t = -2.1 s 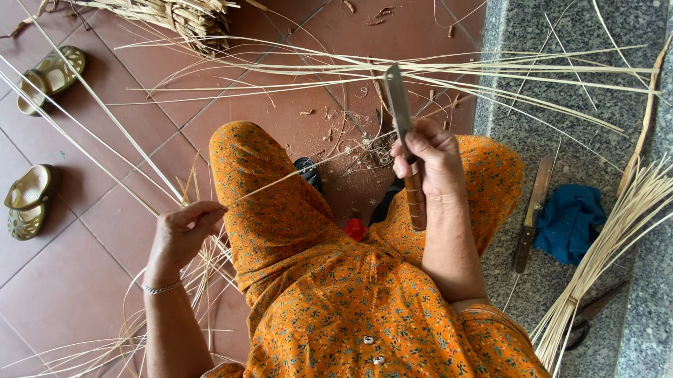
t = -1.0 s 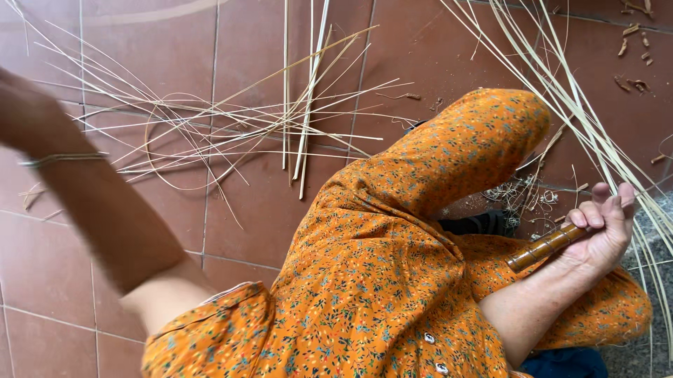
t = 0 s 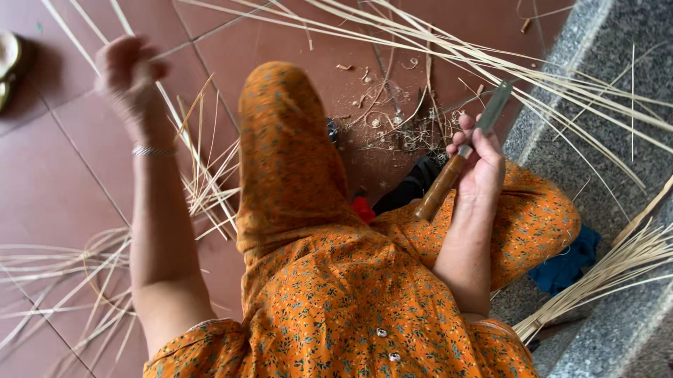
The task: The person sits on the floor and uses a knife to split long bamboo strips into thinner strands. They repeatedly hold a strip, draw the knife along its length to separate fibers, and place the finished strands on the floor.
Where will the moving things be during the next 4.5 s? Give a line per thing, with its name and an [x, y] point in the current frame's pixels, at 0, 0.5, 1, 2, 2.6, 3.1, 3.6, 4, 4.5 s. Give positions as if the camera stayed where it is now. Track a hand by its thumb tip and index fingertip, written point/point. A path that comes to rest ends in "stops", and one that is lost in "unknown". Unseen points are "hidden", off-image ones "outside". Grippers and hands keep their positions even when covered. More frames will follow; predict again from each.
wooden-handled knife with a wide blade: [465, 151] [500, 151] [506, 150] [575, 146] [391, 180] [380, 183] [385, 180] [385, 178] [415, 164]
thin bamboo strip: [404, 44] [404, 44] [422, 31] [393, 121] [452, 105] [463, 104] [460, 101] [463, 102] [460, 114]
left hand: [151, 55]/[144, 41] [406, 66]/[410, 51] [425, 17]/[434, 17] [271, 145]/[273, 134] [341, 156]/[341, 151] [345, 162]/[344, 156] [342, 168]/[340, 164] [342, 171]/[341, 168] [311, 175]/[311, 171]
right hand: [481, 131]/[480, 119] [519, 132]/[523, 112] [530, 134]/[531, 114] [604, 134]/[621, 99] [394, 166]/[383, 142] [377, 168]/[369, 152] [382, 165]/[376, 150] [383, 163]/[378, 153] [416, 147]/[415, 136]

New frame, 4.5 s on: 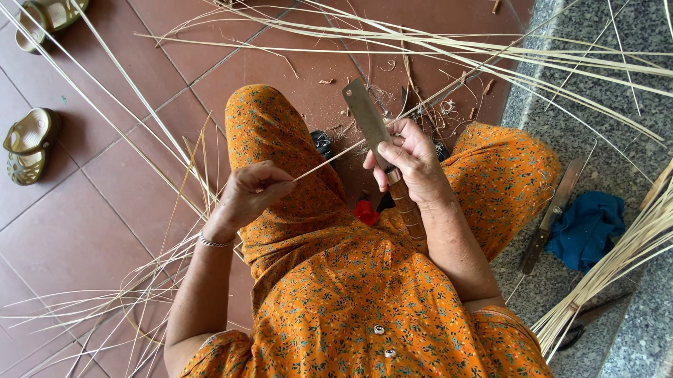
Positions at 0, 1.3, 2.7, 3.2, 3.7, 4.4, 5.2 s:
wooden-handled knife with a wide blade: [386, 161] [389, 159] [404, 148] [417, 145] [385, 157] [416, 144] [416, 144]
thin bamboo strip: [421, 104] [432, 100] [440, 99] [370, 131] [374, 131] [350, 137] [342, 138]
left hand: [291, 188]/[290, 184] [290, 184]/[292, 180] [296, 171]/[297, 168] [258, 166]/[260, 159] [341, 145]/[336, 141] [278, 159]/[276, 156] [339, 144]/[338, 140]
right hand: [383, 143]/[381, 133] [387, 142]/[385, 131] [402, 131]/[401, 121] [417, 127]/[419, 117] [386, 139]/[385, 128] [419, 126]/[419, 115] [416, 125]/[414, 121]

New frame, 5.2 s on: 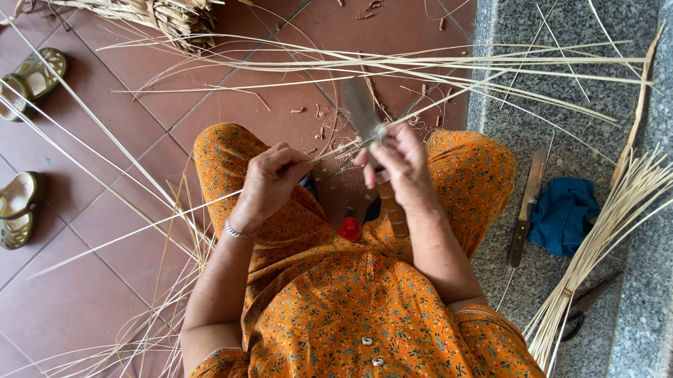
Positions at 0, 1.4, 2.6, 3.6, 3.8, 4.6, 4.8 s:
wooden-handled knife with a wide blade: [377, 158] [385, 154] [385, 161] [293, 196] [298, 194] [323, 161] [326, 157]
thin bamboo strip: [310, 162] [277, 161] [235, 132] [306, 85] [316, 93] [328, 103] [331, 108]
left hand: [309, 168]/[307, 165] [288, 159]/[286, 147] [247, 162]/[254, 119] [267, 197]/[270, 186] [263, 199]/[263, 193] [240, 234]/[241, 231] [239, 230]/[240, 224]
right hand: [374, 141]/[372, 137] [387, 140]/[380, 118] [389, 149]/[371, 124] [282, 186]/[273, 177] [286, 182]/[279, 176] [313, 145]/[310, 137] [313, 143]/[312, 137]

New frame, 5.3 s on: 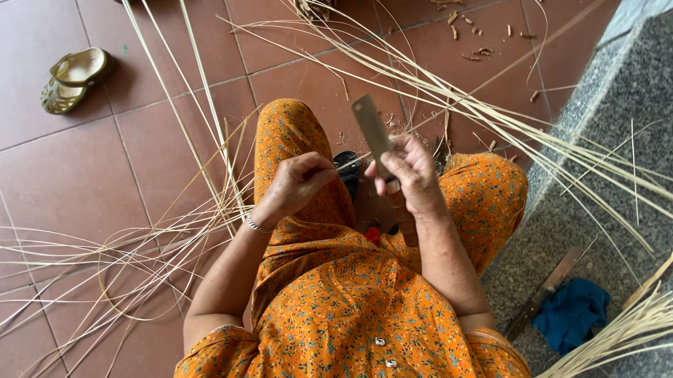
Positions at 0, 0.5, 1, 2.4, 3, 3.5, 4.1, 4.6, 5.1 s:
wooden-handled knife with a wide blade: [386, 171] [405, 163] [377, 178] [401, 170] [444, 164] [442, 165] [443, 167] [489, 182] [524, 193]
thin bamboo strip: [452, 105] [445, 118] [436, 118] [426, 137] [409, 148] [402, 148] [395, 151] [385, 155] [360, 151]
left hand: [334, 175]/[332, 174] [292, 189]/[292, 186] [338, 173]/[335, 167] [358, 160]/[357, 155] [295, 171]/[296, 168] [271, 166]/[269, 155] [374, 152]/[374, 148] [351, 153]/[352, 148] [317, 146]/[320, 141]
right hand: [385, 155]/[383, 148] [406, 145]/[407, 137] [377, 164]/[373, 153] [404, 155]/[404, 150] [446, 149]/[448, 144] [448, 149]/[448, 146] [452, 152]/[452, 148] [501, 168]/[502, 161] [539, 180]/[541, 175]

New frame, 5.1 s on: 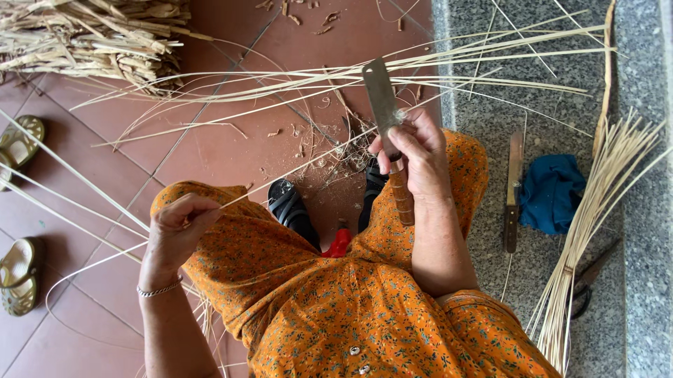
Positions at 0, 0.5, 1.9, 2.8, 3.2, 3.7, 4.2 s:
wooden-handled knife with a wide blade: [391, 143] [429, 133] [395, 125] [392, 114] [406, 114] [368, 160] [423, 105]
thin bamboo strip: [242, 197] [199, 208] hidden hidden hidden hidden hidden
left hand: [216, 213]/[216, 207] [174, 222]/[173, 215] outside outside outside [213, 128]/[211, 119] [343, 98]/[340, 84]
right hand: [394, 127]/[392, 121] [431, 115]/[430, 108] [385, 93]/[382, 85] [383, 89]/[380, 90] [394, 92]/[385, 86] [362, 137]/[355, 129] [428, 87]/[423, 76]

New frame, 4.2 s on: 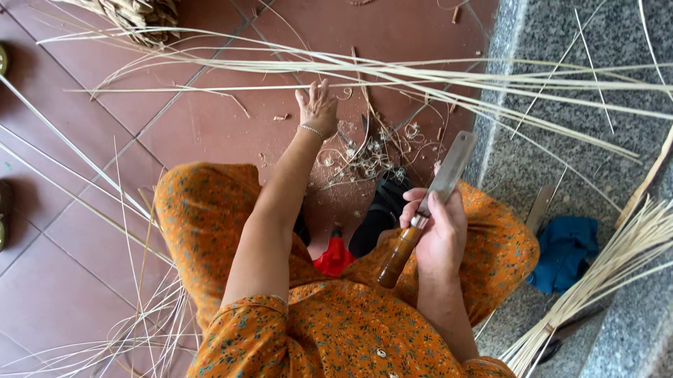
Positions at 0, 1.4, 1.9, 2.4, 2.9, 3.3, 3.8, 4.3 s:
wooden-handled knife with a wide blade: [425, 210] [298, 256] [286, 246] [223, 343] [246, 267] [221, 364] [219, 347] [217, 351]
thin bamboo strip: [342, 85] [192, 233] [216, 195] [225, 205] [249, 217] [238, 213] [242, 211] [235, 211]
left hand: [335, 121]/[336, 101] [147, 318]/[138, 305] outside [184, 361]/[194, 346] outside [194, 361]/[202, 352] [193, 373]/[201, 362] outside/[200, 370]
right hand: [437, 193]/[435, 169] [303, 243]/[297, 234] [260, 209]/[244, 196] [206, 341]/[200, 313] [233, 258]/[221, 229] [205, 357]/[197, 338] [206, 341]/[202, 328] [201, 347]/[197, 331]

